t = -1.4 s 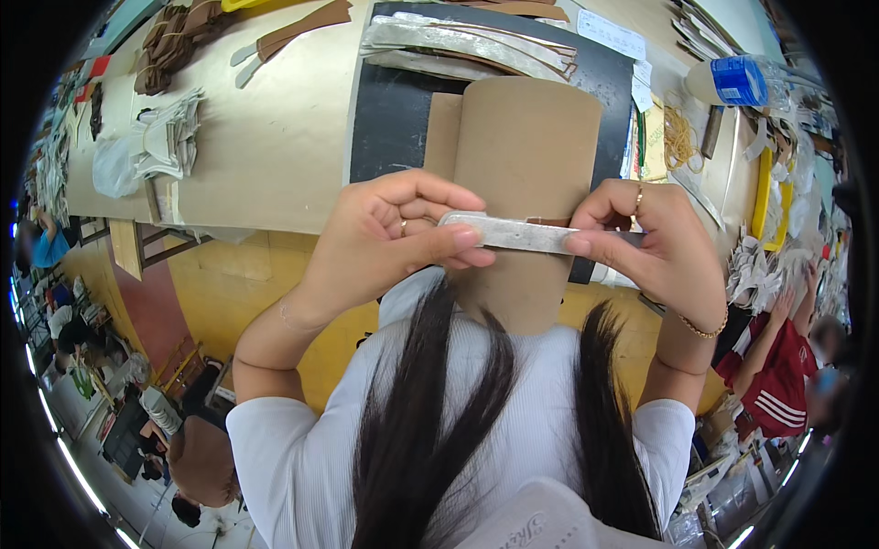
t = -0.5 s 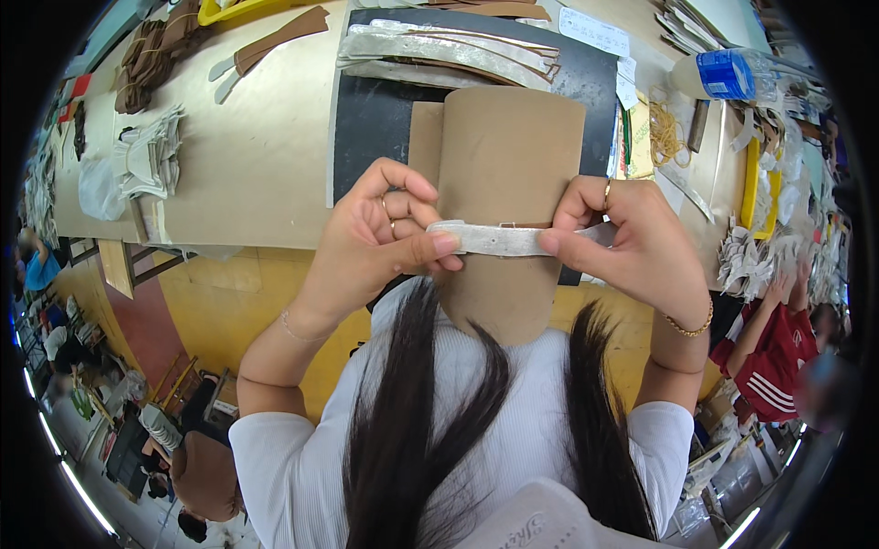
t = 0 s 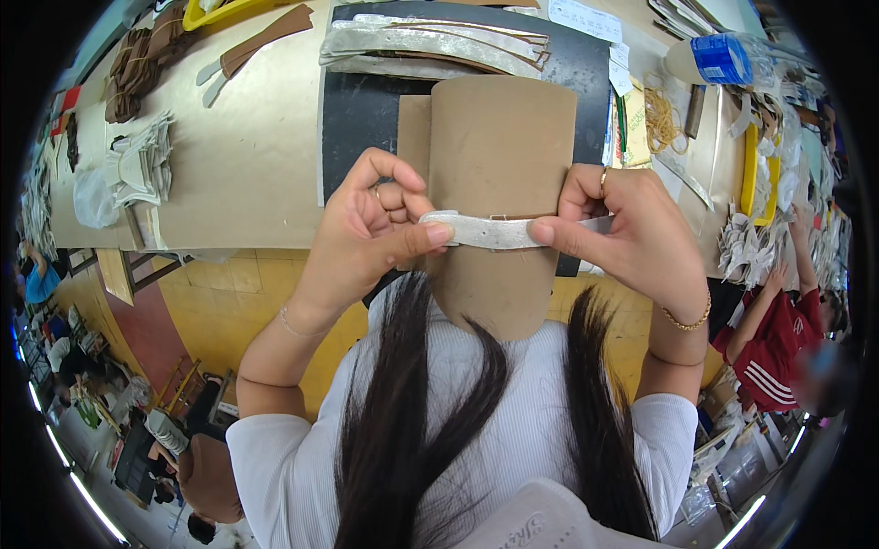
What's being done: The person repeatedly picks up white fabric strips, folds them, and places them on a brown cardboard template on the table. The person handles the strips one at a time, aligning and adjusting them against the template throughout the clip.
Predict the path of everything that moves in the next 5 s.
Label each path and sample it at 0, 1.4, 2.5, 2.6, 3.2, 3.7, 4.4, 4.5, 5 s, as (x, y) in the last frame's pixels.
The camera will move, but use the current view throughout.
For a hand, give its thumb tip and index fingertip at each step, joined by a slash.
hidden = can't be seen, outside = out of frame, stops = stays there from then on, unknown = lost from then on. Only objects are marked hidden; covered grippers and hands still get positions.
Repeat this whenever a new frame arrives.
white and brown layered strap: (501, 233) (475, 238) (483, 212) (492, 212) (486, 224) (516, 220) (537, 194) (532, 195) (543, 198)
left hand: (441, 229)/(412, 185) (402, 220)/(375, 168) (411, 219)/(387, 166) (408, 215)/(383, 163) (409, 210)/(387, 157) (386, 204)/(376, 155) (356, 207)/(358, 210) (355, 211)/(365, 214) (349, 202)/(342, 207)
right hand: (545, 233)/(582, 229) (546, 212)/(540, 226) (508, 310)/(545, 216) (464, 319)/(490, 217) (577, 303)/(570, 194) (621, 233)/(627, 163) (652, 248)/(671, 250) (650, 245)/(671, 244) (651, 239)/(676, 240)

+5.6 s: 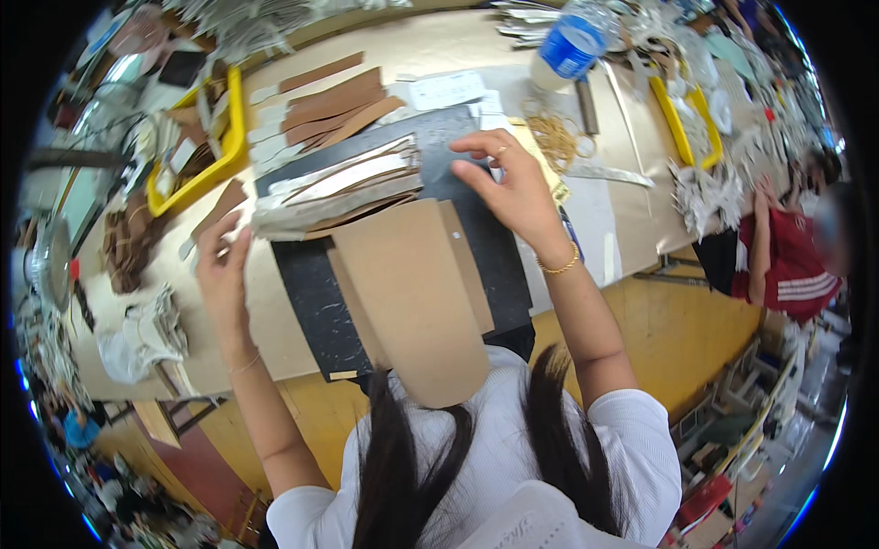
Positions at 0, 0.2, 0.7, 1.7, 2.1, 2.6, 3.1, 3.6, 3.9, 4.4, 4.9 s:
white fabric strip: (608, 174) (602, 171) (606, 185) (651, 203) (516, 335) (422, 325) (431, 320) (442, 332) (441, 327) (437, 341) (435, 341)
brown strip with grey tip: (220, 209) (220, 209) (223, 205) (73, 272) (228, 373) (338, 346) (325, 353) (342, 353) (389, 318) (403, 301) (407, 293)
left hand: (247, 230)/(238, 217) (204, 245)/(201, 235) (188, 241)/(174, 240) (78, 266)/(81, 267) (238, 366)/(243, 338) (374, 347)/(372, 335) (356, 355)/(356, 345) (378, 385)/(382, 358) (430, 348)/(431, 323) (448, 321)/(452, 305) (452, 309)/(449, 304)
right hand: (466, 163)/(466, 147) (596, 174)/(593, 158) (620, 187)/(621, 177) (613, 257)/(624, 271) (524, 310)/(534, 318) (485, 304)/(472, 292) (514, 259)/(506, 218) (504, 281)/(494, 227) (470, 307)/(467, 265) (474, 306)/(479, 290) (476, 307)/(484, 295)

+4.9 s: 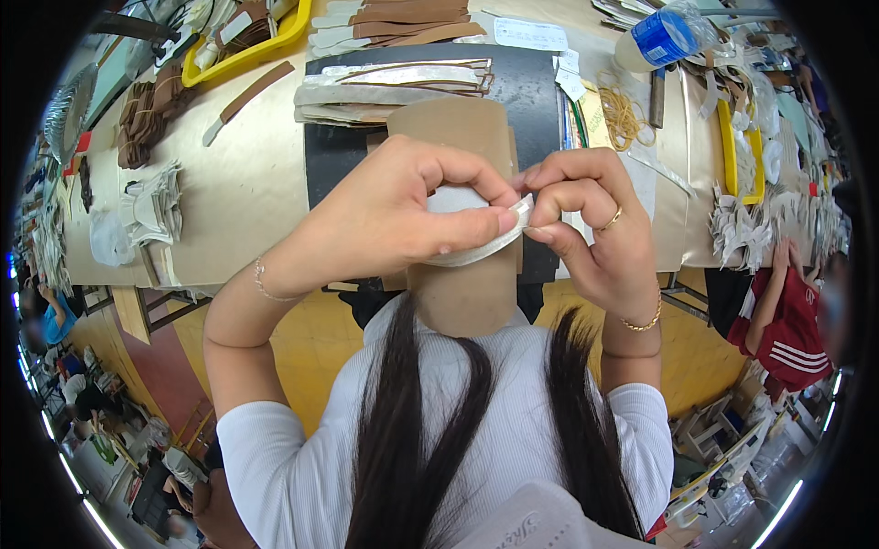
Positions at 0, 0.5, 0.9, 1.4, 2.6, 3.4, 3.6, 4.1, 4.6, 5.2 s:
white fabric strip: (481, 251) (461, 236) (467, 251) (479, 245) (472, 255) (474, 256) (478, 258) (477, 260) (479, 256) (483, 254)
brown strip with grey tip: (450, 202) (392, 156) (376, 257) (401, 273) (381, 251) stops
left hand: (511, 219)/(501, 218) (457, 162)/(437, 124) (429, 289)/(413, 269) (437, 272)/(466, 240) (427, 289)/(436, 225) (423, 288)/(416, 223) (423, 297)/(416, 230) stops
right hand: (526, 232)/(543, 218) (529, 313)/(554, 309) (593, 217)/(592, 212) (505, 335)/(522, 333) (549, 257)/(566, 184) (520, 248)/(561, 155) (515, 256)/(558, 152) (524, 248)/(555, 149) (534, 244)/(567, 139) (543, 248)/(578, 135)

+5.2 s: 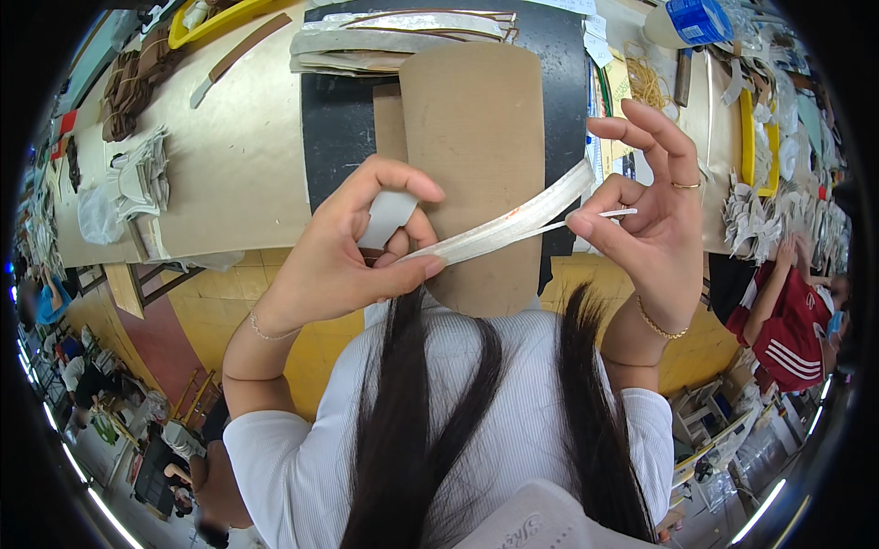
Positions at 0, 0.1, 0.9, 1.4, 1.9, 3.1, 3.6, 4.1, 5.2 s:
white fabric strip: (511, 226) (512, 227) (505, 226) (503, 223) (496, 220) (473, 217) (509, 215) (465, 234) (351, 121)
brown strip with grey tip: (386, 221) (386, 222) (376, 223) (376, 220) (370, 221) (368, 219) (375, 216) (398, 203) (374, 175)
left hand: (433, 268)/(430, 197) (433, 267)/(430, 197) (425, 264)/(416, 195) (423, 261)/(414, 195) (414, 261)/(403, 194) (408, 260)/(390, 191) (421, 259)/(419, 190) (439, 253)/(455, 179) (430, 156)/(443, 138)
right hand: (579, 225)/(625, 104) (578, 222)/(623, 103) (553, 209)/(590, 100) (541, 209)/(576, 116) (552, 178)/(572, 103) (516, 171)/(519, 112) (594, 196)/(601, 171) (537, 255)/(521, 221) (498, 138)/(484, 120)

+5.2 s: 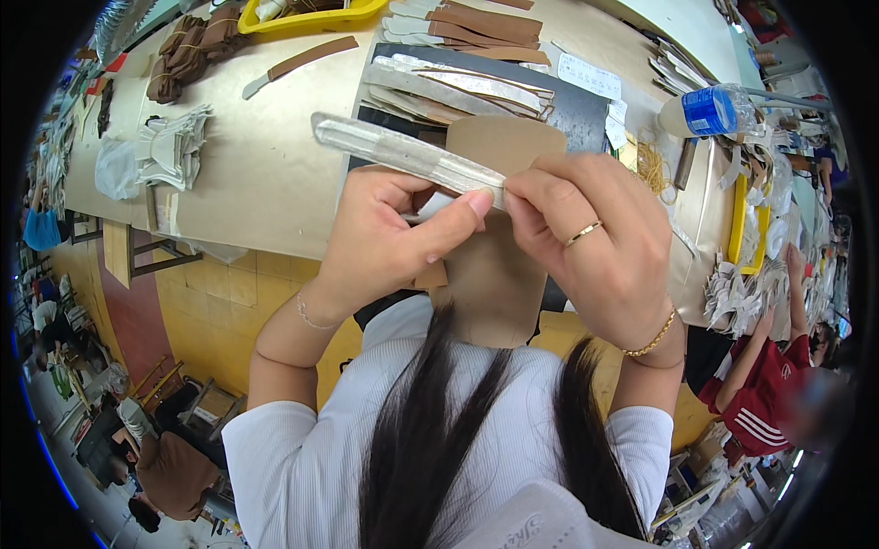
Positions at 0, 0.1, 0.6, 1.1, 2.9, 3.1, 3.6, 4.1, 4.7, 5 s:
white fabric strip: (426, 161) (432, 161) (429, 170) (439, 178) (491, 205) (496, 215) (508, 235) (527, 259) (513, 239) (524, 239)
brown strip with grey tip: (433, 209) (433, 209) (435, 216) (433, 221) (426, 234) (429, 178) (437, 183) hidden hidden hidden
left hand: (483, 205)/(492, 193) (481, 210)/(487, 199) (481, 212)/(485, 206) (485, 219)/(479, 217) (477, 210)/(499, 168) (477, 206)/(510, 163) (481, 214)/(514, 167) (482, 225)/(531, 195) (466, 219)/(497, 191) (467, 208)/(499, 178)
right hand: (534, 201)/(531, 187) (541, 190)/(541, 176) (529, 216)/(532, 197) (532, 194)/(536, 185) (533, 248)/(523, 207) (526, 249)/(534, 197) (517, 245)/(538, 170) (544, 248)/(538, 229) (537, 273)/(546, 290) (570, 293)/(571, 293)

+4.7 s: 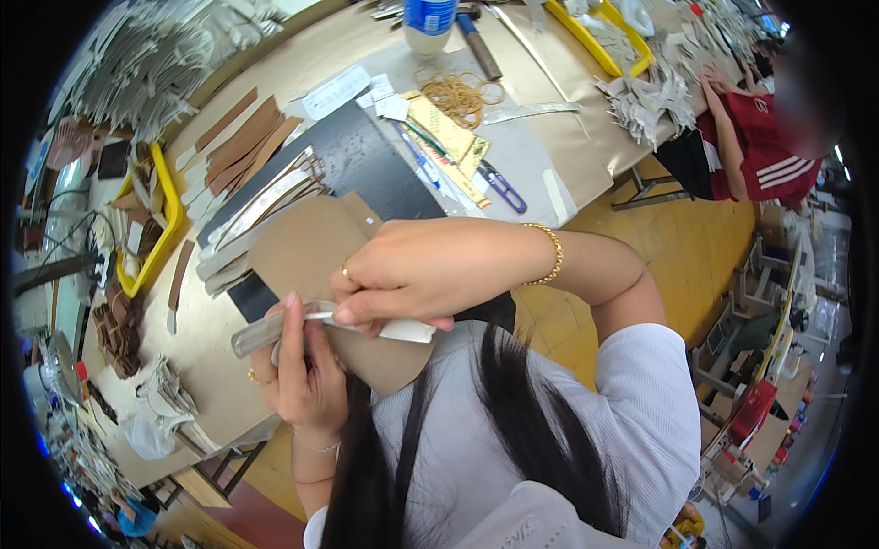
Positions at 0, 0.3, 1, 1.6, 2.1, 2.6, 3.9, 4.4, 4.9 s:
white fabric strip: (330, 316) (325, 316) (309, 305) (325, 334) (332, 330) (333, 330) (343, 320) (350, 317) (352, 321)
brown strip with grey tip: hidden hidden hidden (283, 361) (294, 348) (295, 348) (302, 338) (298, 343) (294, 350)
left hand: (308, 322)/(291, 297) (301, 315)/(283, 290) (331, 327)/(288, 288) (316, 351)/(315, 343) (322, 340)/(334, 341) (321, 337)/(332, 343) (328, 329)/(335, 343) (328, 333)/(332, 344) (328, 342)/(327, 350)
right hand: (347, 334)/(390, 322) (358, 340)/(386, 322) (340, 318)/(345, 312) (344, 325)/(353, 316) (339, 325)/(353, 313) (341, 313)/(354, 301) (350, 304)/(365, 291) (365, 285)/(383, 271) (367, 283)/(384, 276)

